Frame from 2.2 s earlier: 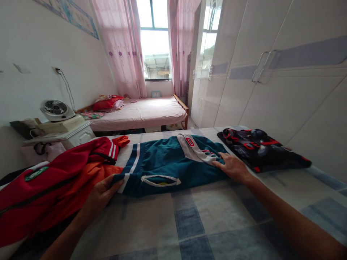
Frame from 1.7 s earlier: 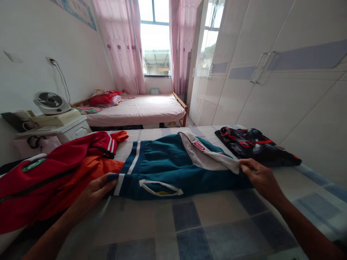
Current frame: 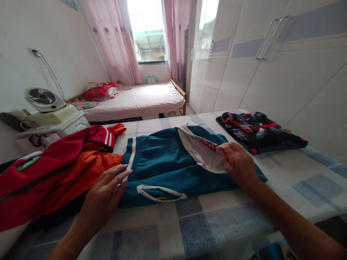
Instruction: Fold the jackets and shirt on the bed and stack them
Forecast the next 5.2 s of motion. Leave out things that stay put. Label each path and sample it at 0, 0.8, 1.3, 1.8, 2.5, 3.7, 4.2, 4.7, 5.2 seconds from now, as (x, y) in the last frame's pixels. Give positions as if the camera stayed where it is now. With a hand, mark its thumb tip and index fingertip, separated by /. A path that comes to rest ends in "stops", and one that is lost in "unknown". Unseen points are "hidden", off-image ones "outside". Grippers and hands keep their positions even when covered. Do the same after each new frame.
left hand: (129, 184)/(134, 171) (180, 137)/(185, 128) (182, 119)/(185, 118) (178, 124)/(183, 123) (146, 152)/(148, 148) (133, 160)/(139, 154) (138, 143)/(144, 136) unknown
right hand: (222, 154)/(217, 150) (217, 164)/(212, 165) (218, 163)/(212, 164) (217, 165)/(210, 165) (217, 165)/(210, 161) (236, 145)/(230, 141) (191, 123)/(195, 125) (204, 119)/(204, 120) (227, 150)/(224, 149)

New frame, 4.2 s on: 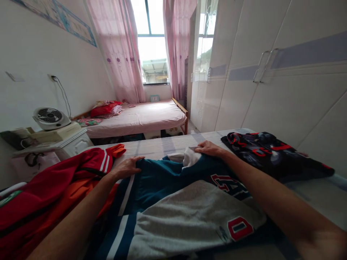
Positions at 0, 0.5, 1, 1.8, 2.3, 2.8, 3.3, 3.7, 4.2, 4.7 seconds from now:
teal jacket with gray sleeves: (182, 202) (182, 197) (182, 205) (177, 202) (178, 211) (184, 204) (183, 202) (183, 202) (194, 207) (187, 207)
right hand: (196, 145)/(200, 148) (209, 141)/(210, 142) (241, 181)/(236, 180) (199, 145)/(199, 146) (227, 205)/(207, 189) (235, 171)/(220, 165) (230, 158)/(223, 155) (235, 173)/(221, 166) (228, 169)/(220, 167) (228, 167)/(221, 166)

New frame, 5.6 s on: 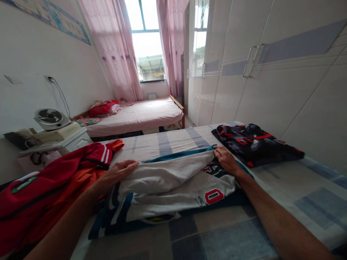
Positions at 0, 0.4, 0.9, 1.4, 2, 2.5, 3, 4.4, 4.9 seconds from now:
teal jacket with gray sleeves: (171, 186) (172, 186) (174, 186) (177, 185) (177, 185) (173, 185) (175, 185) (181, 182) (180, 184)
left hand: (139, 167)/(140, 169) (139, 169)/(141, 163) (161, 187)/(161, 189) (177, 187)/(178, 188) (130, 178)/(135, 171) (154, 191)/(154, 176) (146, 188)/(144, 176) unknown
right hand: (215, 151)/(211, 154) (218, 150)/(215, 149) (204, 154)/(203, 157) (193, 156)/(192, 159) (203, 155)/(203, 156) (187, 168)/(183, 159) (189, 169)/(188, 159) (196, 166)/(194, 160) (196, 166)/(194, 160)

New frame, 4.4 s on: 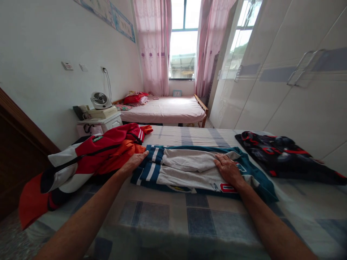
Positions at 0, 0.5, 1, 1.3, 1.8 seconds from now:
teal jacket with gray sleeves: (198, 170) (198, 171) (193, 170) (199, 168) (228, 174)
right hand: (215, 160)/(214, 156) (215, 160)/(214, 155) (194, 164)/(194, 155) (199, 161)/(197, 154) (262, 155)/(244, 158)

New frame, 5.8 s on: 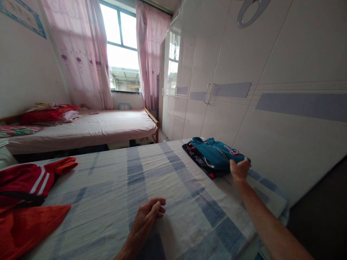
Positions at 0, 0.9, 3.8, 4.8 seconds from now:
teal jacket with gray sleeves: (216, 152) (202, 180) stops
red, white and navy jacket: (22, 184) (22, 184) (116, 242) (126, 220)
left hand: (163, 200)/(167, 203) (157, 202)/(165, 200) (129, 179)/(131, 191) outside
right hand: (228, 157)/(237, 151) (169, 181)/(167, 178) (168, 184)/(164, 184) unknown

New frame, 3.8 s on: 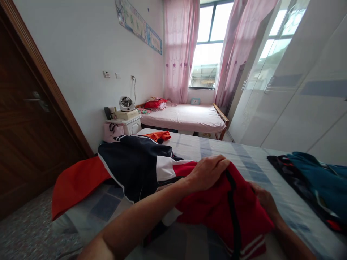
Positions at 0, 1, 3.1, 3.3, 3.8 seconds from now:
red, white and navy jacket: (209, 199) (217, 190) hidden hidden (213, 188)
left hand: (230, 161)/(229, 171) (155, 161)/(157, 161) unknown

